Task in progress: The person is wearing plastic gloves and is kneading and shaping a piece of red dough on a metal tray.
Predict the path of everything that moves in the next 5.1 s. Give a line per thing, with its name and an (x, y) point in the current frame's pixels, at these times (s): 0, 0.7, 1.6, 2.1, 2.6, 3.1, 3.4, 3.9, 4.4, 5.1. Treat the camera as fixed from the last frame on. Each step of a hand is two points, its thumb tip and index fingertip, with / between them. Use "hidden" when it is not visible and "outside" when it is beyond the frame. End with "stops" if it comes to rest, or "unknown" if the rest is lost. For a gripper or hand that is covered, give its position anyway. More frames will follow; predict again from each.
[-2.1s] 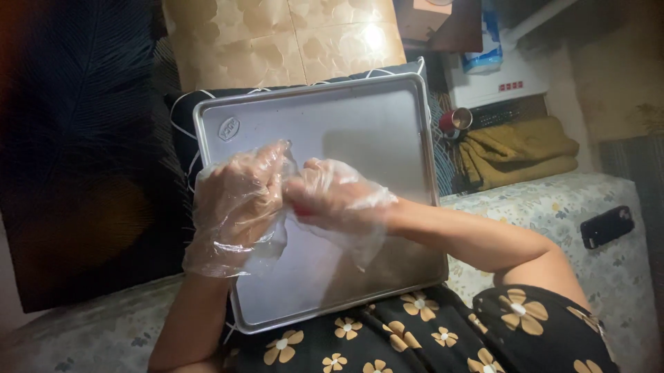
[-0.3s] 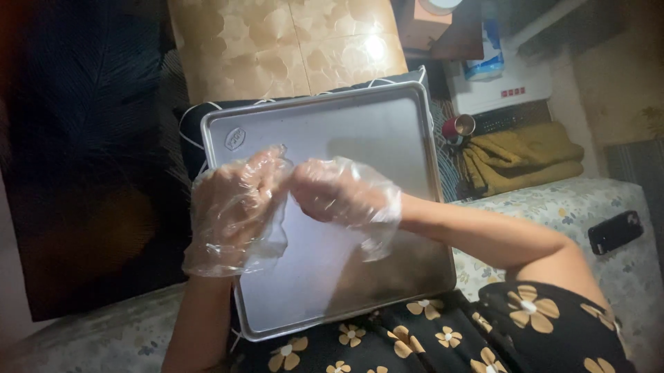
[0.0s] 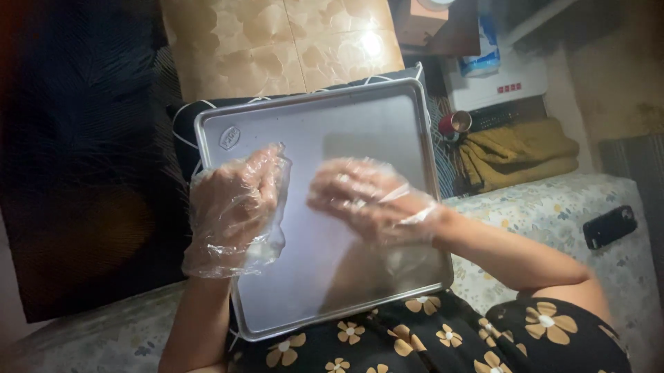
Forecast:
red dough: (317, 204) (332, 205) (339, 202) (315, 204) (326, 202) (336, 201) (333, 201) (327, 202) (320, 202) (321, 207)
right hand: (328, 225)/(302, 208) (338, 207)/(316, 202) (341, 202)/(334, 197) (299, 186)/(313, 204) (301, 210)/(313, 199) (338, 205)/(324, 204) (296, 215)/(303, 210) (341, 217)/(308, 202) (309, 231)/(305, 204) (305, 197)/(300, 192)

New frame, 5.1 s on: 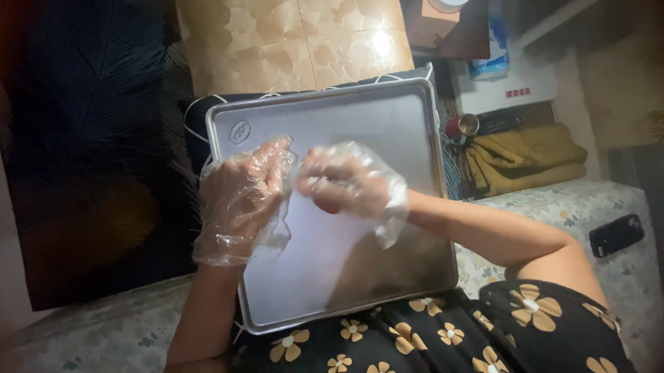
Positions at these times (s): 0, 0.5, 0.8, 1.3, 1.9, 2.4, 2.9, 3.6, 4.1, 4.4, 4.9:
red dough: (329, 200) (325, 192) (322, 186) (323, 187) (323, 189) (329, 190) hidden hidden hidden (321, 191) (331, 205)
left hand: (280, 156)/(280, 155) (279, 157)/(287, 145) (275, 158)/(282, 146) (277, 159)/(287, 135) (274, 163)/(284, 129) (276, 161)/(283, 127) stops
right hand: (314, 190)/(308, 185) (324, 206)/(328, 198) (306, 205)/(306, 183) (311, 212)/(318, 204) (307, 225)/(301, 194) (319, 193)/(321, 191) (307, 198)/(318, 190) (304, 215)/(305, 198) (322, 211)/(313, 200) (290, 211)/(302, 199) (334, 227)/(311, 189)

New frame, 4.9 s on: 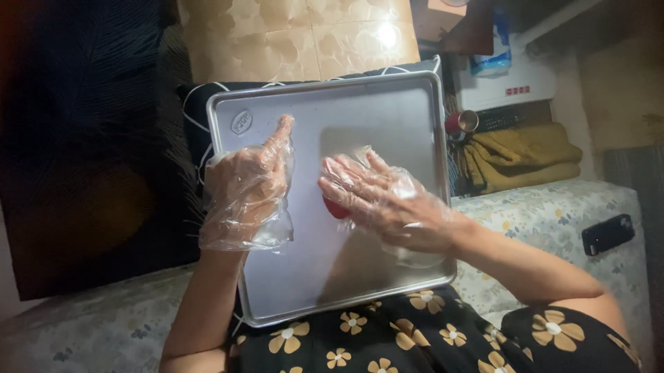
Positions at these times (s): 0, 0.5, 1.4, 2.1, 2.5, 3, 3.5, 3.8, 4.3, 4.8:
red dough: (338, 203) (320, 195) (325, 204) (322, 204) (334, 197) (328, 189) (336, 188) (336, 188) (320, 189) hidden
left hand: (277, 156)/(289, 118) (278, 155)/(290, 118) (272, 159)/(287, 119) (276, 158)/(287, 116) (273, 155)/(286, 118) (271, 156)/(284, 119) (454, 210)/(462, 187) (492, 186)/(498, 182) (278, 152)/(274, 151) (275, 150)/(276, 154)
right hand: (339, 225)/(318, 186) (315, 216)/(298, 194) (316, 197)/(297, 195) (300, 243)/(278, 222) (347, 223)/(324, 175) (323, 225)/(300, 172) (406, 89)/(373, 51) (329, 168)/(332, 106) (302, 196)/(306, 189) (321, 217)/(316, 189)

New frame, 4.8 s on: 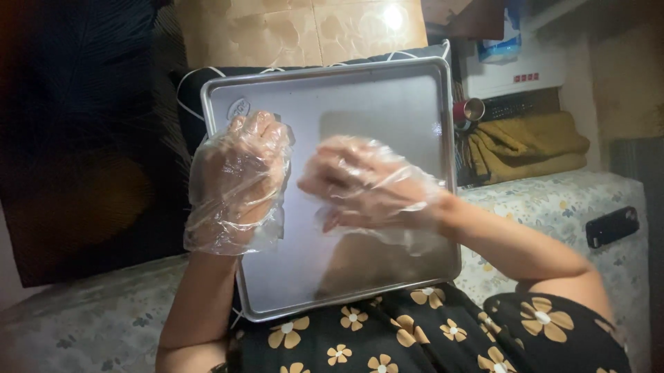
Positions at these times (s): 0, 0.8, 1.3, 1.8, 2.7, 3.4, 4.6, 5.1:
red dough: hidden hidden (334, 186) (327, 158) (329, 199) (334, 180) hidden hidden
left hand: (272, 144)/(273, 148) (271, 135)/(271, 140) (271, 138)/(273, 146) (273, 140)/(269, 145) (282, 133)/(269, 138) (278, 133)/(267, 143) (275, 131)/(269, 133) (278, 138)/(270, 132)
right hand: (320, 217)/(316, 186) (308, 215)/(317, 181) (328, 178)/(318, 139) (346, 153)/(332, 142) (311, 194)/(297, 179) (333, 181)/(311, 173) (306, 220)/(304, 199) (327, 191)/(303, 166)

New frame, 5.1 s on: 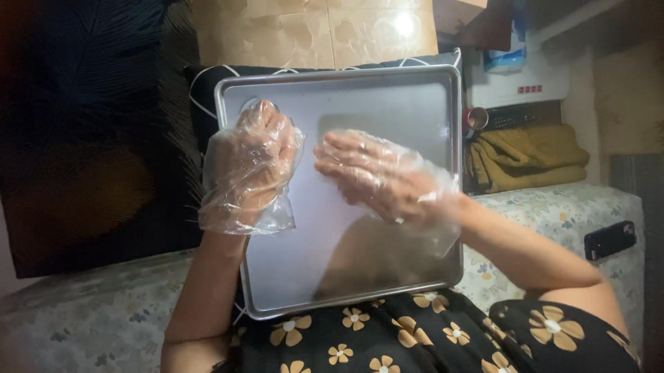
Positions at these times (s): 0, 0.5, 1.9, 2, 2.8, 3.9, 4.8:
red dough: hidden hidden (371, 177) (349, 169) (363, 174) (344, 162) (350, 178)
left hand: (290, 137)/(282, 131) (373, 210)/(381, 184) (390, 173)/(358, 185) (386, 194)/(345, 155) (388, 182)/(372, 134) (359, 187)/(374, 167) (353, 169)/(364, 154)
right hand: (337, 192)/(315, 166) (393, 138)/(378, 104) (378, 188)/(370, 133) (430, 166)/(374, 137) (414, 160)/(389, 135) (388, 157)/(372, 132) (392, 158)/(368, 130)

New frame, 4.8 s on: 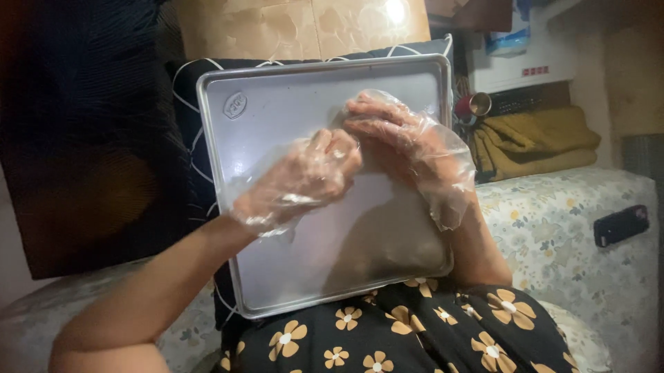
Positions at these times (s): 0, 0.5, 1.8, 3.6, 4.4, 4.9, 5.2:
red dough: (333, 175) (337, 185) (330, 164) (348, 160) (345, 168) (333, 173) (368, 138)
left hand: (338, 165)/(347, 150) (363, 200)/(353, 140) (266, 144)/(276, 128) (283, 158)/(285, 128) (288, 159)/(286, 120) (269, 150)/(270, 120) (341, 151)/(362, 149)
right hand: (376, 152)/(349, 125) (369, 157)/(351, 127) (327, 122)/(303, 124) (342, 154)/(329, 126) (349, 170)/(329, 144) (333, 167)/(308, 145) (418, 122)/(387, 95)

